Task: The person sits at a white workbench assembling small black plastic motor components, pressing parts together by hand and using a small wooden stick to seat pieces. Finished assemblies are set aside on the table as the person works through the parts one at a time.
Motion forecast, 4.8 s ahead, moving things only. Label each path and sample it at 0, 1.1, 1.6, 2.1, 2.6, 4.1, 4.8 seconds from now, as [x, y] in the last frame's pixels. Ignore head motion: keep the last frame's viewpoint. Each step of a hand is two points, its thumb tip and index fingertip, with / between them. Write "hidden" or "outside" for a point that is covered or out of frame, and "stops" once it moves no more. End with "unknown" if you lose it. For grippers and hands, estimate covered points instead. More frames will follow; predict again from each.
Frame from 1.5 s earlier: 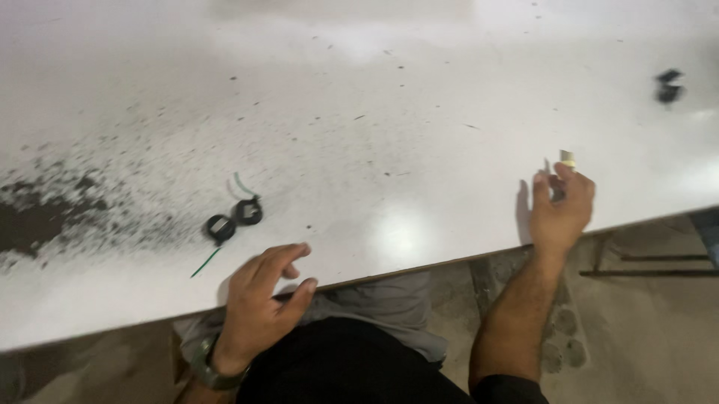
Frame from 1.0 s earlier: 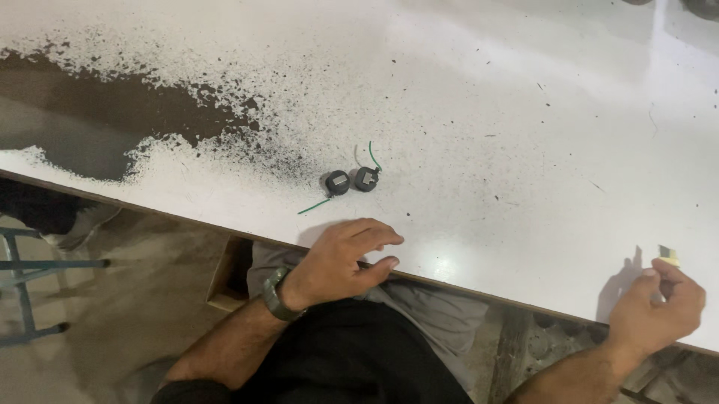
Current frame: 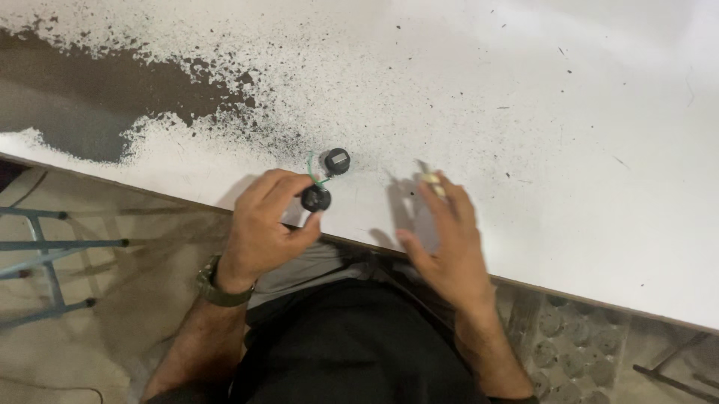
small blade with taped wooden handle: [431, 181] [440, 211] [435, 214] [440, 220] [431, 266] [506, 229] [664, 265]
round black coil with green wire: [316, 199] [411, 227] [419, 231] [419, 237] [419, 237] [496, 242] hidden
left hand: [321, 208]/[318, 184] [413, 247]/[408, 216] [403, 244]/[410, 207] [404, 245]/[404, 230] [409, 252]/[405, 238] [397, 253]/[398, 218] [409, 255]/[410, 234]
right hand: [401, 231]/[421, 185] [423, 247]/[432, 219] [416, 248]/[425, 221] [419, 251]/[431, 230] [420, 266]/[435, 262] [482, 255]/[505, 234] [665, 272]/[673, 267]

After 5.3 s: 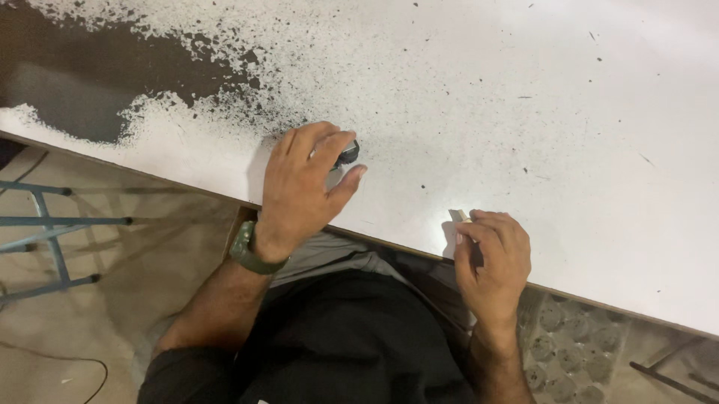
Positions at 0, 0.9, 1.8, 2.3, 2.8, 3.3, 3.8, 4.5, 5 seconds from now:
small blade with taped wooden handle: [463, 218] [442, 214] [461, 232] [434, 261] [433, 261] [434, 261] [434, 263] [440, 244] [447, 238]
round black coil with green wire: [346, 151] [423, 228] [427, 227] [430, 228] [431, 227] [429, 227] [429, 228] [433, 217] [437, 214]
left hand: [359, 172]/[349, 144] [407, 239]/[412, 223] [410, 236]/[410, 226] [413, 240]/[409, 230] [413, 239]/[415, 228] [412, 239]/[411, 231] [410, 236]/[411, 229] [411, 231]/[418, 212] [420, 227]/[419, 212]
right hand: [461, 234]/[463, 227] [420, 243]/[437, 221] [443, 246]/[455, 237] [427, 256]/[436, 252] [428, 255]/[434, 250] [428, 256]/[434, 251] [428, 254]/[432, 249] [434, 240]/[443, 235] [442, 234]/[452, 231]

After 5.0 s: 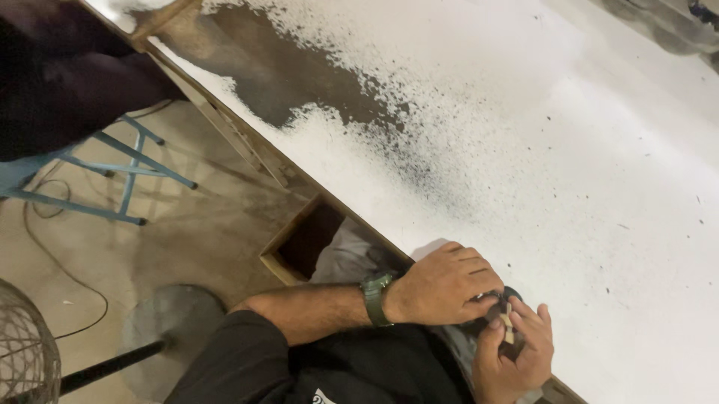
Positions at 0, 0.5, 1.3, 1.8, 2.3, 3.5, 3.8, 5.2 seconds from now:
small blade with taped wooden handle: [507, 325] [491, 340] [492, 338] [520, 342] [500, 339] [530, 322] [509, 326] [521, 325]
left hand: [491, 304]/[494, 290] [481, 306]/[490, 297] [479, 308]/[487, 298] [482, 309]/[488, 298] [483, 309]/[492, 297] [481, 306]/[491, 294] [480, 303]/[491, 289] [480, 318]/[496, 293]
right hand: [501, 320]/[515, 320] [485, 332]/[500, 332] [484, 332]/[496, 330] [511, 342]/[534, 341] [494, 333]/[506, 333] [519, 324]/[519, 319] [501, 325]/[520, 324] [504, 326]/[513, 320]

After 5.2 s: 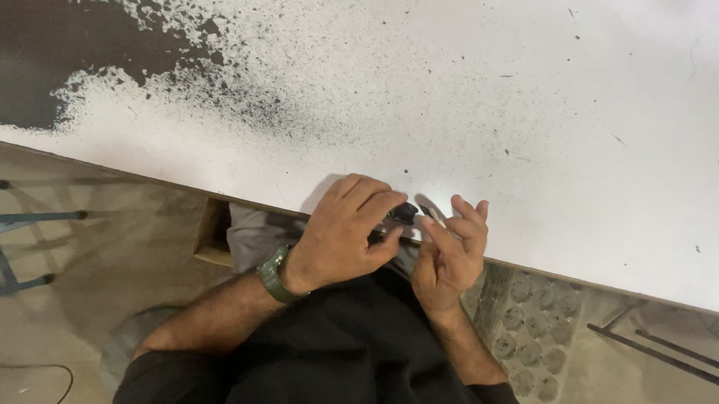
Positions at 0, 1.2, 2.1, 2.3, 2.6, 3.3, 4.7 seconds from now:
small blade with taped wooden handle: [435, 218] [453, 200] outside outside [709, 264] [438, 185] [492, 214]
round black coil with green wire: [404, 212] [434, 218] hidden hidden hidden hidden hidden
left hand: [393, 231]/[398, 200] [362, 229]/[364, 216] [356, 227]/[358, 210] [371, 226]/[372, 212] [386, 228]/[384, 213] [353, 194]/[354, 174] [414, 215]/[436, 142]
right hand: [422, 224]/[425, 217] [427, 233]/[446, 213] [697, 279]/[708, 272] [703, 279]/[711, 273] [678, 259]/[702, 259] [433, 216]/[437, 193] [487, 220]/[515, 215]

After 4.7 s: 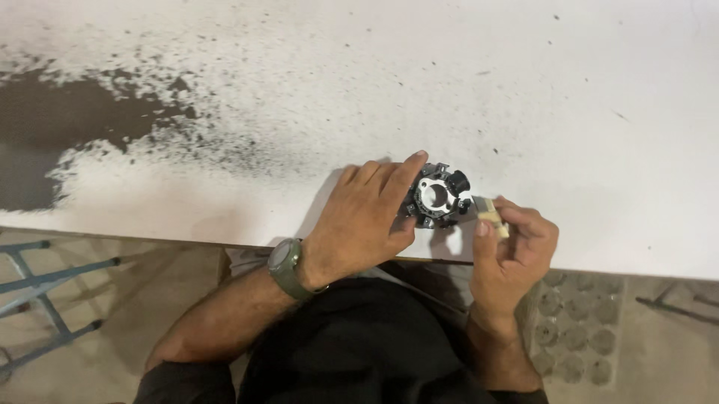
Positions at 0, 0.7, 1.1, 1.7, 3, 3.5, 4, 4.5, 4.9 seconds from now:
small blade with taped wooden handle: [490, 214] [454, 228] [454, 228] [452, 248] [453, 247] [455, 240] [455, 237] [447, 247] [441, 241]
black stator with silver center ring: [438, 196] [417, 219] [420, 221] [421, 227] [421, 223] [420, 229] stops
left hand: [409, 227]/[417, 152] [424, 237]/[412, 205] [424, 223]/[415, 200] [421, 233]/[418, 219] [420, 229]/[415, 219] [416, 224]/[421, 199] [419, 225]/[422, 209] [407, 226]/[409, 211] [404, 233]/[403, 216]
right hand: [486, 221]/[514, 212] [441, 226]/[458, 212] [442, 225]/[460, 213] [439, 239]/[446, 232] [441, 234]/[444, 233] [444, 231]/[453, 225] [441, 227]/[451, 221] [436, 235]/[438, 231] [434, 235]/[440, 231]

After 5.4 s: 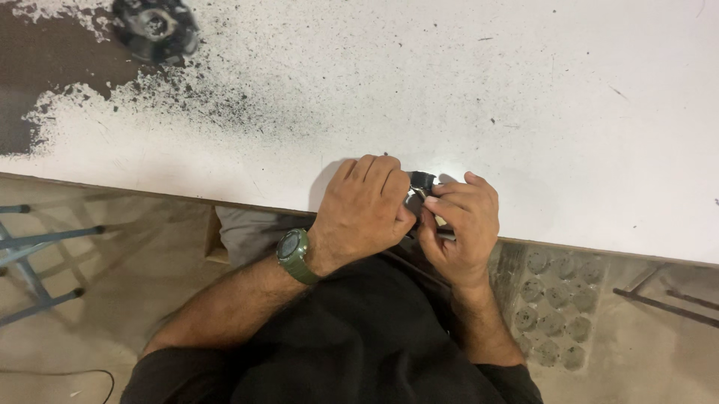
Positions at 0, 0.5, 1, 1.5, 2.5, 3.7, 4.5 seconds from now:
small blade with taped wooden handle: [434, 212] [439, 203] [498, 180] [473, 186] [428, 201] [420, 205] [423, 206]
black stator with silver center ring: [411, 199] [417, 197] [528, 132] stops
black stator with silver center ring: [155, 25] [155, 25] [197, 30] [383, 178] [388, 186] stops
left hand: [394, 202]/[394, 188] [397, 198]/[396, 184] [241, 76]/outside [397, 219]/[377, 129] [390, 191]/[389, 176] [396, 191]/[388, 182] [389, 190]/[387, 180]
right hand: [426, 205]/[429, 201] [431, 198]/[435, 190] [489, 188]/[510, 181] [466, 191]/[482, 183] [416, 198]/[428, 189] [412, 200]/[414, 191] [413, 202]/[418, 194]

